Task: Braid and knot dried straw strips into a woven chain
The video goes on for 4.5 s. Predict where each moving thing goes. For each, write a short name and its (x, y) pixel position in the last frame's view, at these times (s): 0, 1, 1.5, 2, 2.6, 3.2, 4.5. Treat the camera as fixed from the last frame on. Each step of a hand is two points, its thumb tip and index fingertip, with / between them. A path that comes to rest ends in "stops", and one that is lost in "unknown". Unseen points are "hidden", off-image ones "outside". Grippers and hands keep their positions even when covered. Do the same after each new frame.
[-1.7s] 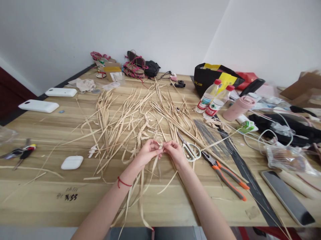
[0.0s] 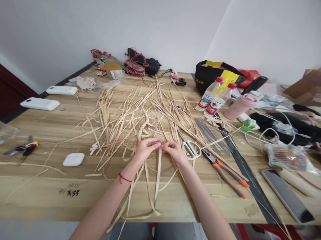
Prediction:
left hand: (162, 145)/(161, 140) (163, 153)/(163, 138) (163, 153)/(163, 138) (163, 154)/(164, 138) (160, 153)/(160, 143) (161, 147)/(163, 142) (160, 144)/(162, 142)

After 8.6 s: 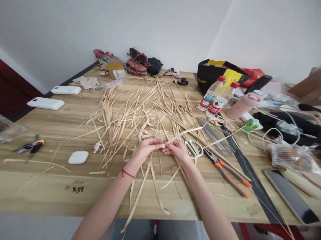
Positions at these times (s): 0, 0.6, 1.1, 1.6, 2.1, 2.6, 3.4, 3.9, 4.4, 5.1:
left hand: (164, 147)/(162, 142) (164, 147)/(163, 143) (164, 146)/(163, 142) (166, 148)/(165, 142) (166, 146)/(165, 136) (164, 145)/(162, 141) (126, 123)/(136, 135) (150, 131)/(155, 145) (155, 135)/(157, 132) (152, 133)/(152, 141)
right hand: (165, 144)/(166, 145) (166, 143)/(166, 144) (164, 144)/(166, 146) (163, 144)/(171, 143) (164, 145)/(163, 144) (170, 142)/(164, 141) (165, 145)/(164, 143) (165, 144)/(164, 142) (166, 145)/(165, 142) (168, 137)/(159, 130)

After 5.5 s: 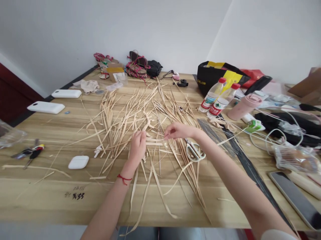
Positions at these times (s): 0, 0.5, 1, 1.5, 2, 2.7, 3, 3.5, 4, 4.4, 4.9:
partly woven straw braid with loose strips: (160, 142) (163, 142) (163, 142) (163, 142) (160, 143) (160, 143) (160, 143) (160, 143) (161, 144) (159, 145) (168, 150)
left hand: (144, 133)/(148, 140) (156, 141)/(158, 139) (158, 142)/(161, 142) (160, 144)/(165, 140) (156, 142)/(160, 140) (153, 135)/(155, 136) (153, 135)/(155, 136) (155, 138)/(157, 140) (157, 141)/(159, 141) (151, 141)/(155, 141) (159, 146)/(165, 145)
right hand: (165, 139)/(166, 140) (160, 122)/(160, 125) (151, 121)/(152, 124) (150, 130)/(155, 132) (164, 132)/(161, 129) (168, 150)/(166, 148) (168, 149)/(166, 147) (167, 149)/(166, 147) (168, 155)/(171, 157) (209, 167)/(211, 171) (223, 176)/(223, 175)

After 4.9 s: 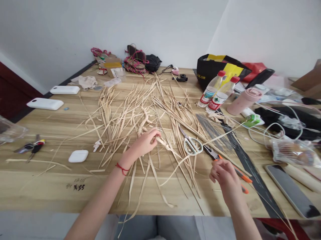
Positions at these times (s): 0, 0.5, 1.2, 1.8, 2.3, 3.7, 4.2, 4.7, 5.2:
partly woven straw braid with loose strips: (164, 144) (166, 146) (162, 147) (165, 148) (165, 148) (165, 150) (165, 150) (165, 153) (164, 153)
left hand: (156, 140)/(161, 139) (162, 141)/(159, 133) (164, 148)/(158, 136) stops
right hand: (217, 168)/(217, 167) (171, 152)/(169, 151) (170, 158)/(170, 154) (175, 163)/(173, 156) (170, 154)/(174, 159) (166, 151)/(167, 152) (166, 151)/(171, 155) (169, 156)/(172, 160) (165, 155)/(169, 157)

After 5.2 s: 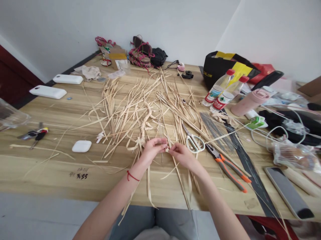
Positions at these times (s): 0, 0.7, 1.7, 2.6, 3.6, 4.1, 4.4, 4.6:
right hand: (168, 151)/(172, 153) (170, 151)/(169, 155) (165, 153)/(165, 156) (168, 154)/(167, 157) (167, 156)/(168, 160) (167, 155)/(169, 160) (170, 154)/(168, 160) (171, 157)/(171, 162)

